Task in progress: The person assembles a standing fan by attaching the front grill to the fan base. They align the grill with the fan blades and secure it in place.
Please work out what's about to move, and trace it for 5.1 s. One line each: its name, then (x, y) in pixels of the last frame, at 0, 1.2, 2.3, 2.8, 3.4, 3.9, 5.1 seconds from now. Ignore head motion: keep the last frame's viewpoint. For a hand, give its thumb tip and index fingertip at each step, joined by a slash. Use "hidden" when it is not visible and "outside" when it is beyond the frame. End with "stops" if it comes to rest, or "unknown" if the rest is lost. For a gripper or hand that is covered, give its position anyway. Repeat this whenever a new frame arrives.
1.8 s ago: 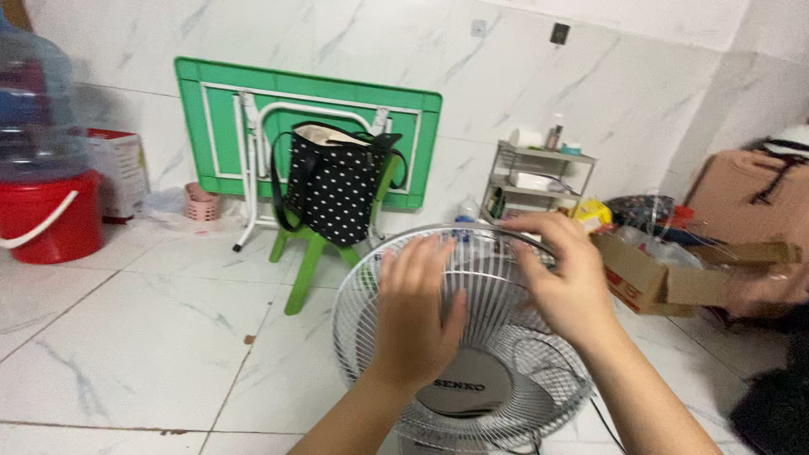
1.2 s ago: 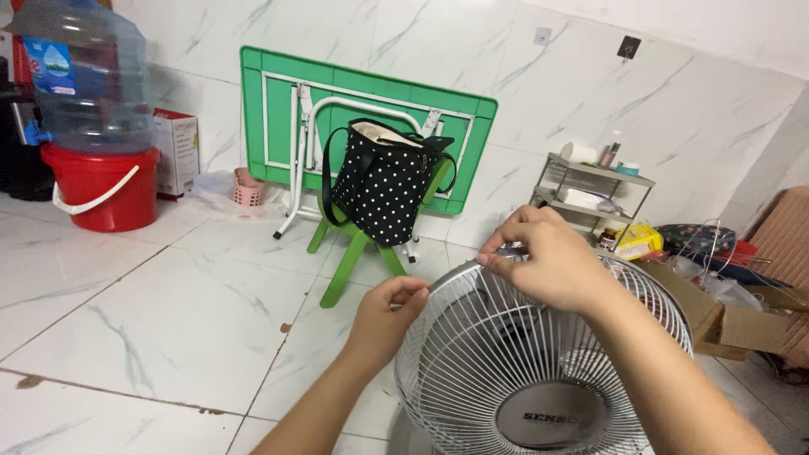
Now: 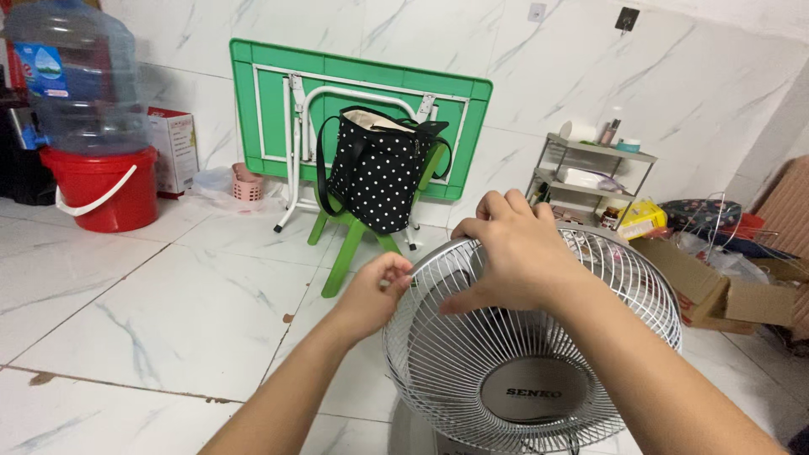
left hand: (412, 280)/(413, 273) (434, 326)/(414, 272) (425, 367)/(393, 298) (421, 369)/(401, 305) (411, 389)/(388, 317) (406, 394)/(412, 380) (408, 373)/(407, 361)
right hand: (448, 321)/(460, 236) (449, 315)/(464, 235) (445, 310)/(467, 235) (444, 311)/(465, 233) (436, 304)/(460, 237) outside/(556, 450) (432, 423)/(427, 402)

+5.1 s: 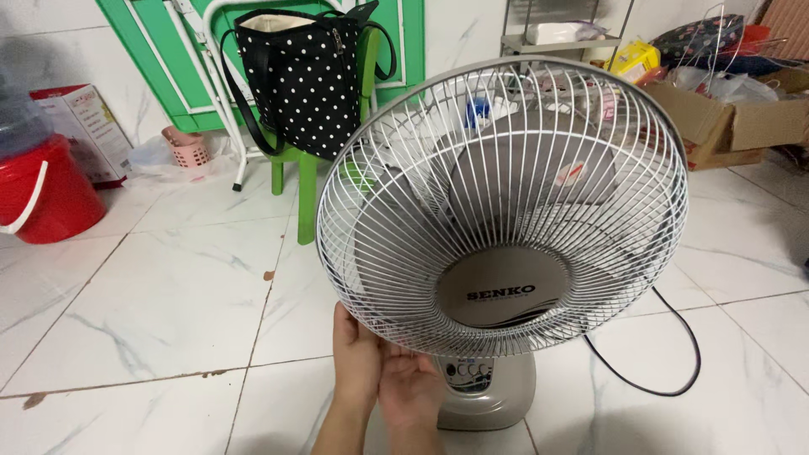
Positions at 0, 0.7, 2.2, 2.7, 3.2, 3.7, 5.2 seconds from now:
grey Senko fan with wire grill: (501, 259) (495, 263) (484, 256) (479, 259) (463, 251) (457, 249) (470, 276)
left hand: (371, 309)/(370, 296) (374, 317)/(373, 298) (384, 290)/(317, 254) (382, 290)/(316, 243) (300, 235)/(296, 210) (316, 157)/(301, 145) (292, 206)/(300, 195)
right hand: (420, 349)/(410, 330) (420, 340)/(406, 329) (648, 280)/(633, 265) (624, 274)/(619, 262) (655, 251)/(642, 220) (628, 130)/(613, 127) (663, 181)/(662, 172)

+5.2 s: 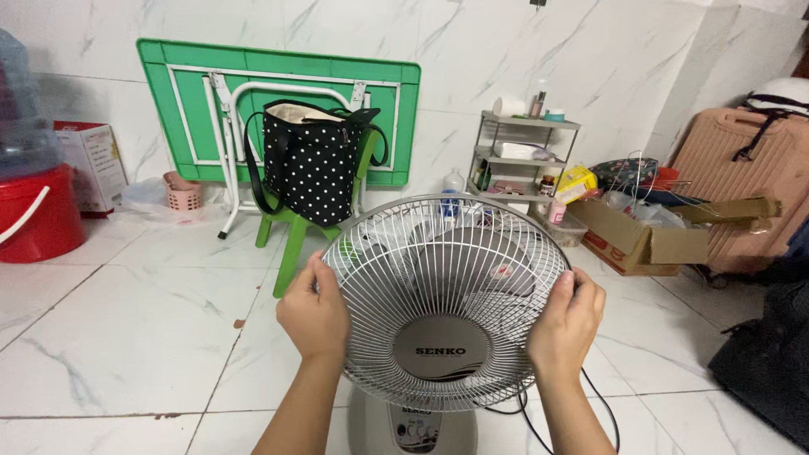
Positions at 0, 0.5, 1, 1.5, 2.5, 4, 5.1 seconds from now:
grey Senko fan with wire grill: (441, 329) (442, 324) (438, 325) (442, 319) (434, 301) (457, 304) (444, 316)
left hand: (319, 262)/(321, 254) (312, 285)/(327, 302) (330, 297)/(306, 284) (336, 286)/(309, 281) (349, 290)/(322, 278) (390, 320)/(341, 307) (392, 295)/(326, 233)
right hand: (568, 278)/(571, 271) (581, 302)/(571, 303) (569, 300)/(572, 295) (564, 285)/(573, 291) (552, 258)/(562, 272) (572, 266)/(550, 265) (558, 250)/(566, 238)

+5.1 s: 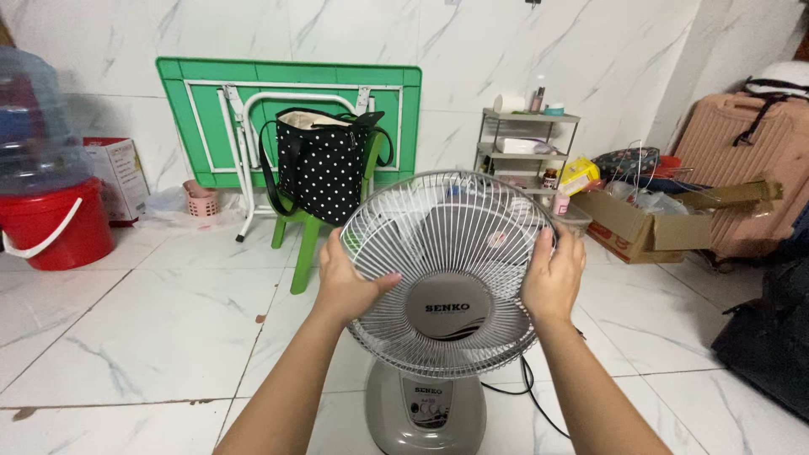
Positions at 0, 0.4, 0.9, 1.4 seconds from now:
right hand: (546, 233)/(555, 223) (542, 237)/(555, 223) (549, 240)/(563, 223) (625, 220)/(646, 201)

